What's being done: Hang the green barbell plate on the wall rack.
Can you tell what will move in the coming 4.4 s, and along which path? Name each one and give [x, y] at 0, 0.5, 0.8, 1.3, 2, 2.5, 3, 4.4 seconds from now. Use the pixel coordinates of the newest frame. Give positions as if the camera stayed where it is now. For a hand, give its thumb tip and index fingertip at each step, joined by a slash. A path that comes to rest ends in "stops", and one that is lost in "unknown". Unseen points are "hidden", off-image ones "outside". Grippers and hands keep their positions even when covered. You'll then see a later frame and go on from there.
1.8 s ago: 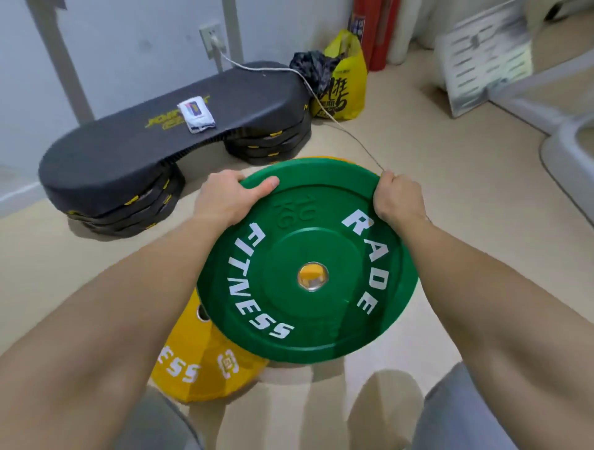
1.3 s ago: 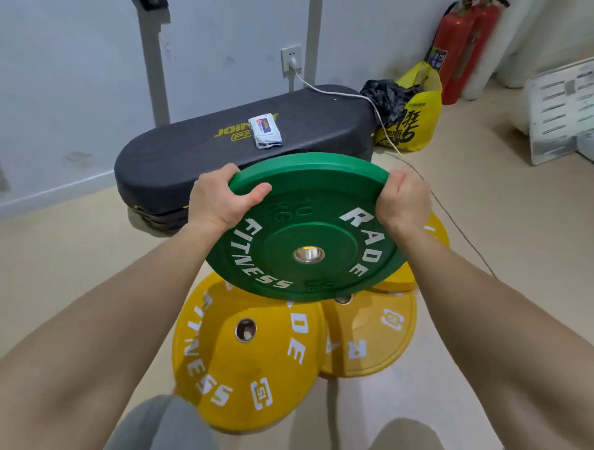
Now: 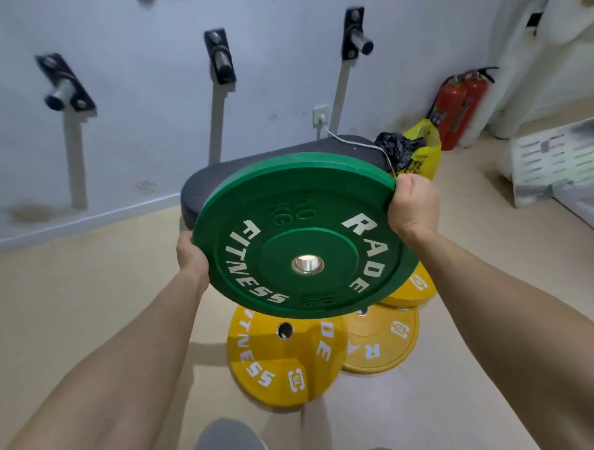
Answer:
green 10 kg barbell plate: [305, 243] outside hidden outside outside outside outside outside
left hand: [192, 235]/[214, 237] outside unknown
right hand: [405, 177]/[402, 200] outside unknown

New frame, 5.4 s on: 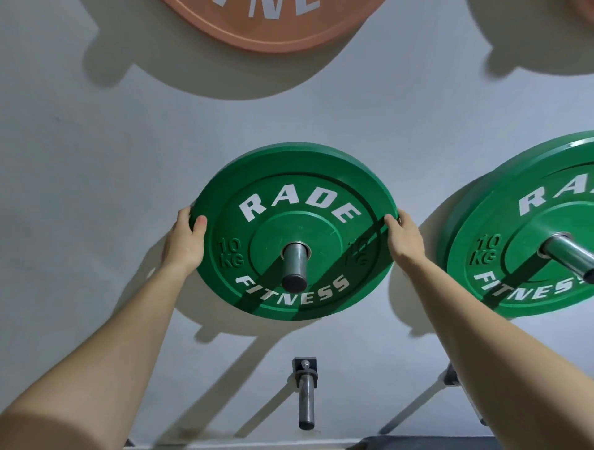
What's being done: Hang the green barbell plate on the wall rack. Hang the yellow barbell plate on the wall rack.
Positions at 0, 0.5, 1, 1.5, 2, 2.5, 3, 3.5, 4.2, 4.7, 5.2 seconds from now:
left hand: [200, 216]/[196, 211] [200, 230]/[197, 254] [208, 225]/[202, 251] [252, 279]/[230, 271] [357, 395]/[286, 323] outside unknown
right hand: [391, 216]/[389, 210] [378, 222]/[399, 239] [379, 229]/[403, 249] [405, 256]/[425, 252] [549, 350]/[565, 308] unknown

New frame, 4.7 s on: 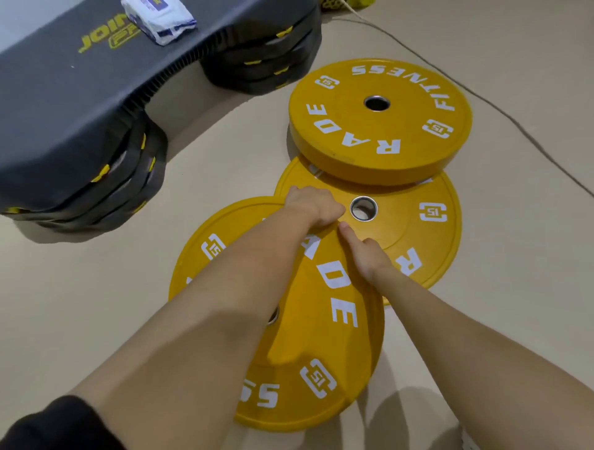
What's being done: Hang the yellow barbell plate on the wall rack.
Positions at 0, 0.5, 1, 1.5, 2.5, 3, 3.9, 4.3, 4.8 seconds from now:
yellow 15 kg barbell plate: [280, 312] [172, 328] [145, 235] [149, 211] [99, 246] outside hidden hidden hidden
left hand: [335, 206]/[322, 209] [95, 184]/[105, 213] outside outside/[4, 161] outside outside unknown
right hand: [342, 220]/[352, 249] [103, 247]/[178, 219] [19, 214]/[87, 135] [152, 142]/[183, 122] [215, 169]/[214, 189] outside/[112, 2] unknown

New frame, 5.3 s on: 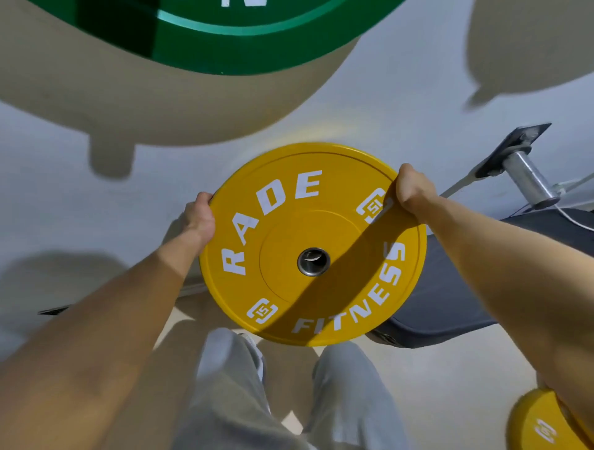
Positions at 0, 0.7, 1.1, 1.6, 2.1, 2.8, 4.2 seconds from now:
yellow 15 kg barbell plate: [314, 249] [312, 243] [310, 231] [308, 211] [304, 203] stops
left hand: [203, 194]/[215, 207] [201, 225]/[208, 230] [206, 228]/[244, 241] [208, 205]/[239, 221] [202, 195]/[198, 209] [219, 214]/[208, 183] [216, 212]/[215, 169]
right hand: [411, 176]/[405, 182] [408, 207]/[407, 212] [412, 194]/[384, 222] [397, 168]/[373, 188] [406, 177]/[394, 186] [373, 189]/[364, 140] [387, 178]/[373, 150]

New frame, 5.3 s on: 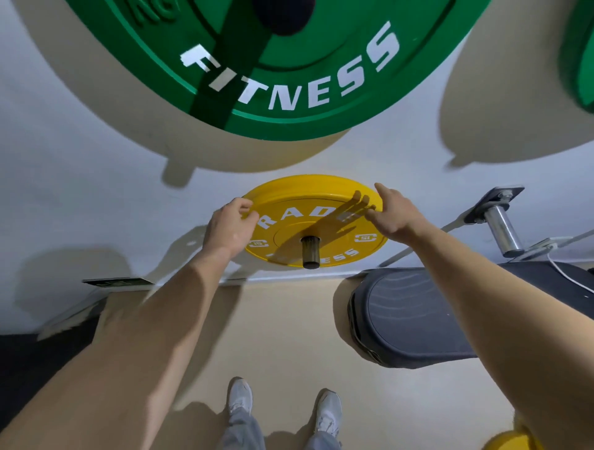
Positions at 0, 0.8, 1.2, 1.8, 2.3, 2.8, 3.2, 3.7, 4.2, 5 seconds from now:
left hand: [255, 213]/[252, 205] [381, 419]/[337, 346] outside unknown
right hand: [363, 211]/[378, 185] outside unknown

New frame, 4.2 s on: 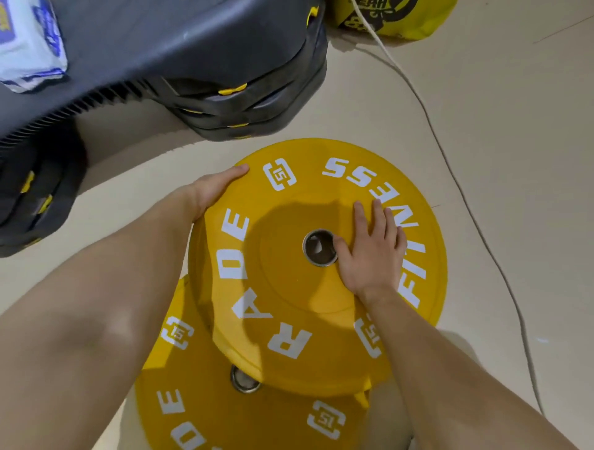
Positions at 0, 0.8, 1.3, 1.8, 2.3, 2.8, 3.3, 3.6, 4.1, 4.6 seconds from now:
yellow 15 kg barbell plate: [318, 259] [409, 296] [536, 395] outside outside outside [592, 416] outside hidden hidden
left hand: [253, 167]/[244, 191] [502, 168]/[383, 150] outside outside outside [456, 272]/[471, 281] [341, 314]/[341, 311] [319, 418]/outside unknown
right hand: [339, 234]/[363, 205] [554, 48]/[490, 59] outside outside unknown

